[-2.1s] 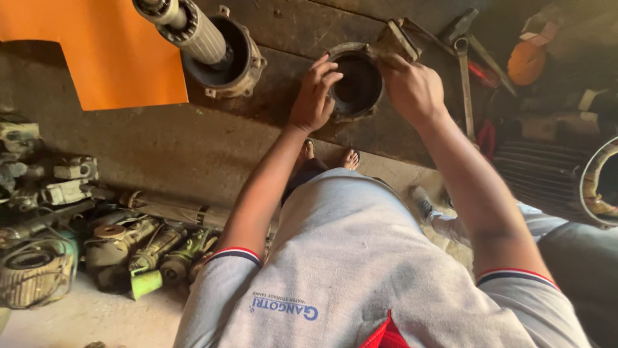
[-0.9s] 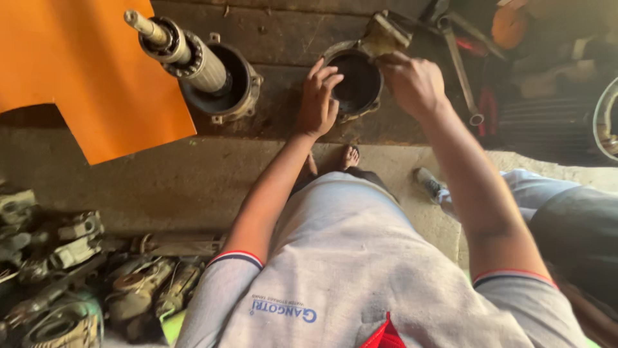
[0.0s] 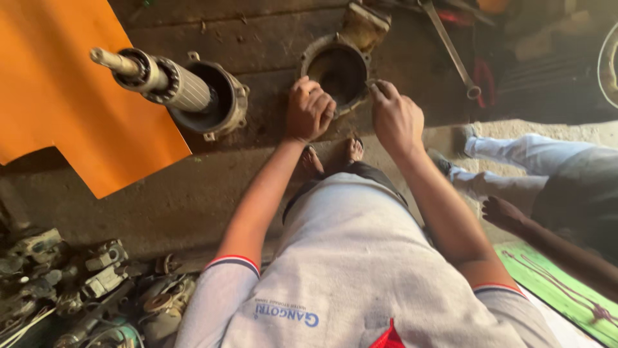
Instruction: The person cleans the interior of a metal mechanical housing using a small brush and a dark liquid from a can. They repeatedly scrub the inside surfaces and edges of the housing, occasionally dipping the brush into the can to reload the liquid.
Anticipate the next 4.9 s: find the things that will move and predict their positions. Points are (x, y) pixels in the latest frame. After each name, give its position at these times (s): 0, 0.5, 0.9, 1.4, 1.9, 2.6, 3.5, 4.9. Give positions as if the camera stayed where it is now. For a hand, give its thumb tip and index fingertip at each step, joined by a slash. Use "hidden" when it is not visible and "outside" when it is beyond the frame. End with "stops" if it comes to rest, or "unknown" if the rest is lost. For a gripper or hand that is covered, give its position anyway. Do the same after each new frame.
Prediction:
round metal pump housing: (337, 73) (337, 69) (337, 67) (338, 62) (347, 66) (347, 67) (346, 68) (351, 59)
small dark abrasive scrubbing piece: (375, 87) (368, 58) (376, 89) (365, 100) (372, 100) (375, 101) (341, 97) (331, 81)
left hand: (333, 98)/(326, 97) (333, 100)/(329, 97) (346, 108)/(329, 98) (354, 107)/(333, 97) (358, 120)/(347, 87) (338, 126)/(325, 67) (334, 113)/(317, 50) (345, 97)/(319, 66)
right hand: (375, 91)/(369, 77) (374, 77)/(364, 65) (382, 105)/(378, 91) (374, 119)/(368, 103) (377, 115)/(372, 101) (388, 118)/(380, 106) (353, 114)/(341, 99) (346, 102)/(332, 89)

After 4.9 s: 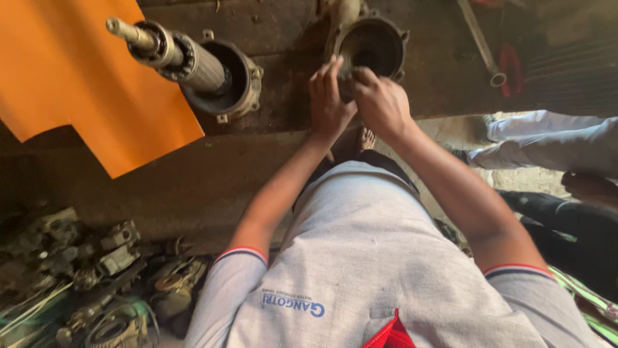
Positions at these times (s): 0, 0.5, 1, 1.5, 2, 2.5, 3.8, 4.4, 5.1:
round metal pump housing: (370, 52) (369, 49) (374, 50) (376, 46) (373, 45) (379, 50) (379, 50) (379, 50) (388, 42)
small dark abrasive scrubbing piece: (349, 73) (348, 72) (352, 71) (345, 73) (354, 70) (370, 82) (420, 79) (410, 77) (374, 58)
left hand: (362, 91)/(337, 58) outside (311, 37)/(302, 26) (315, 53)/(301, 48) (319, 85)/(299, 68) (264, 252)/(265, 246) outside outside (330, 51)/(318, 34)
right hand: (362, 96)/(348, 82) (361, 93)/(350, 72) (369, 83)/(352, 68) (359, 93)/(345, 77) (369, 86)/(358, 71) (386, 95)/(374, 82) (439, 96)/(419, 87) (429, 89)/(412, 77) (390, 75)/(375, 62)

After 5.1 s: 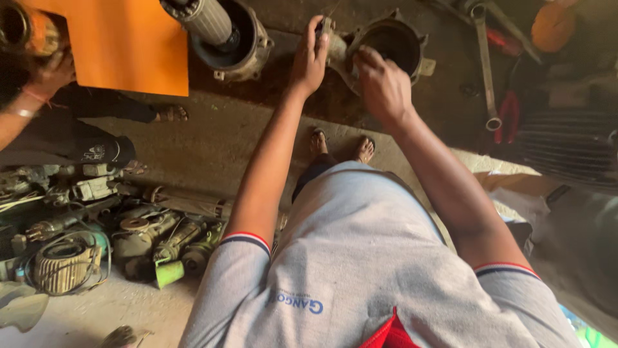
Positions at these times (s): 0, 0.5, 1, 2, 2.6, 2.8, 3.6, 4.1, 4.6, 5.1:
round metal pump housing: (388, 53) (397, 54) (399, 47) (395, 29) (382, 23) (381, 26) (375, 24) (375, 24) (365, 41) (361, 34)
small dark abrasive scrubbing piece: (356, 56) (367, 53) (358, 54) (362, 16) (349, 19) (350, 39) (351, 15) (349, 53) (338, 27) (350, 46)
left hand: (325, 39)/(320, 19) (336, 26)/(330, 7) (339, 30)/(339, 17) (351, 78)/(338, 48) (352, 100)/(341, 66) (352, 99)/(342, 66) (352, 102)/(340, 70) (352, 100)/(340, 70) (369, 123)/(373, 113) (329, 81)/(323, 82)
right hand: (367, 78)/(357, 60) (373, 68)/(366, 58) (369, 67)/(357, 49) (370, 40)/(367, 18) (357, 50)/(353, 26) (355, 54)/(350, 31) (360, 40)/(356, 25) (355, 65)/(347, 44) (346, 51)/(341, 22) (359, 74)/(355, 50)

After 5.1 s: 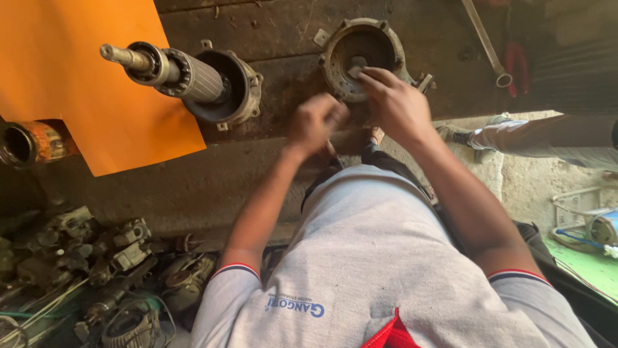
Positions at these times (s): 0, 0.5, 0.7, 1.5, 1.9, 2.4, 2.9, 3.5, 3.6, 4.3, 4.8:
round metal pump housing: (363, 58) (357, 55) (359, 52) (364, 59) (361, 58) (362, 60) (359, 40) (364, 37) (361, 46) (372, 52) (372, 52)
small dark abrasive scrubbing piece: (355, 72) (361, 95) (400, 84) (394, 32) (394, 24) (369, 77) (428, 81) (396, 67) (396, 83) (404, 81) (405, 76)
left hand: (343, 109)/(336, 111) (328, 92)/(328, 72) (348, 102)/(337, 77) (380, 109)/(369, 100) (380, 107)/(369, 99) (376, 115)/(362, 99) (402, 106)/(370, 61) (390, 120)/(368, 67) (389, 121)/(367, 69) (376, 120)/(373, 74) (378, 121)/(373, 75)
right hand: (373, 95)/(361, 74) (368, 118)/(360, 97) (403, 110)/(398, 91) (404, 62)/(399, 41) (402, 55)/(399, 34) (384, 91)/(373, 75) (428, 92)/(429, 69) (403, 87)/(401, 62) (405, 90)/(397, 64) (414, 83)/(407, 69) (413, 81)/(405, 67)

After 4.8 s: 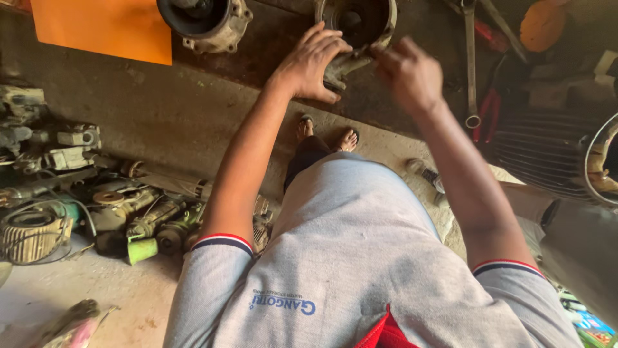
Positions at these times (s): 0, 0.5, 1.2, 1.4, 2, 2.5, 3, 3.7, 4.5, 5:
round metal pump housing: (354, 17) (359, 15) (360, 18) (361, 17) (363, 18) (361, 19) (358, 19) (351, 7) outside outside
small dark abrasive scrubbing piece: (373, 53) (371, 56) (369, 62) (380, 61) (376, 79) (357, 65) (370, 65) (367, 55) (386, 23) (386, 25)
left hand: (336, 95)/(348, 44) (338, 97)/(350, 46) (338, 97)/(349, 46) (338, 96)/(350, 47) (338, 97)/(351, 47) (340, 96)/(351, 41) (339, 97)/(349, 42) (345, 90)/(352, 46) stops
right hand: (379, 63)/(376, 43) (377, 71)/(375, 42) (373, 78)/(377, 47) (376, 75)/(384, 46) (365, 92)/(375, 70) (358, 80)/(360, 61) (372, 82)/(371, 63) (365, 74)/(369, 47) (376, 59)/(384, 28) (379, 68)/(386, 31)

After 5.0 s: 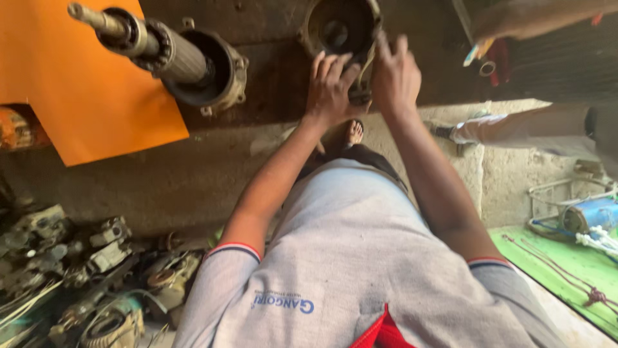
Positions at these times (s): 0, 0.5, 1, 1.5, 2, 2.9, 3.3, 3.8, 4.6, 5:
round metal pump housing: (341, 26) (337, 32) (333, 40) (333, 39) (326, 51) (337, 40) (335, 36) (326, 38) (313, 88) (349, 87)
small dark abrasive scrubbing piece: (380, 35) (373, 41) (368, 40) (368, 56) (361, 50) (369, 46) (374, 74) (400, 68) (409, 66) (415, 64)
left hand: (368, 107)/(358, 69) (362, 112)/(354, 68) (354, 94)/(350, 65) (351, 85)/(347, 68) (343, 97)/(341, 78) (350, 96)/(351, 74) (367, 118)/(359, 91) (335, 109)/(312, 93) (372, 119)/(369, 115) (341, 77)/(347, 62)
right hand: (388, 73)/(382, 40) (376, 59)/(374, 39) (373, 63)/(371, 38) (372, 82)/(370, 53) (369, 79)/(363, 51) (379, 76)/(370, 43) (382, 95)/(378, 74) (402, 89)/(402, 67) (411, 84)/(411, 62) (414, 81)/(418, 60)

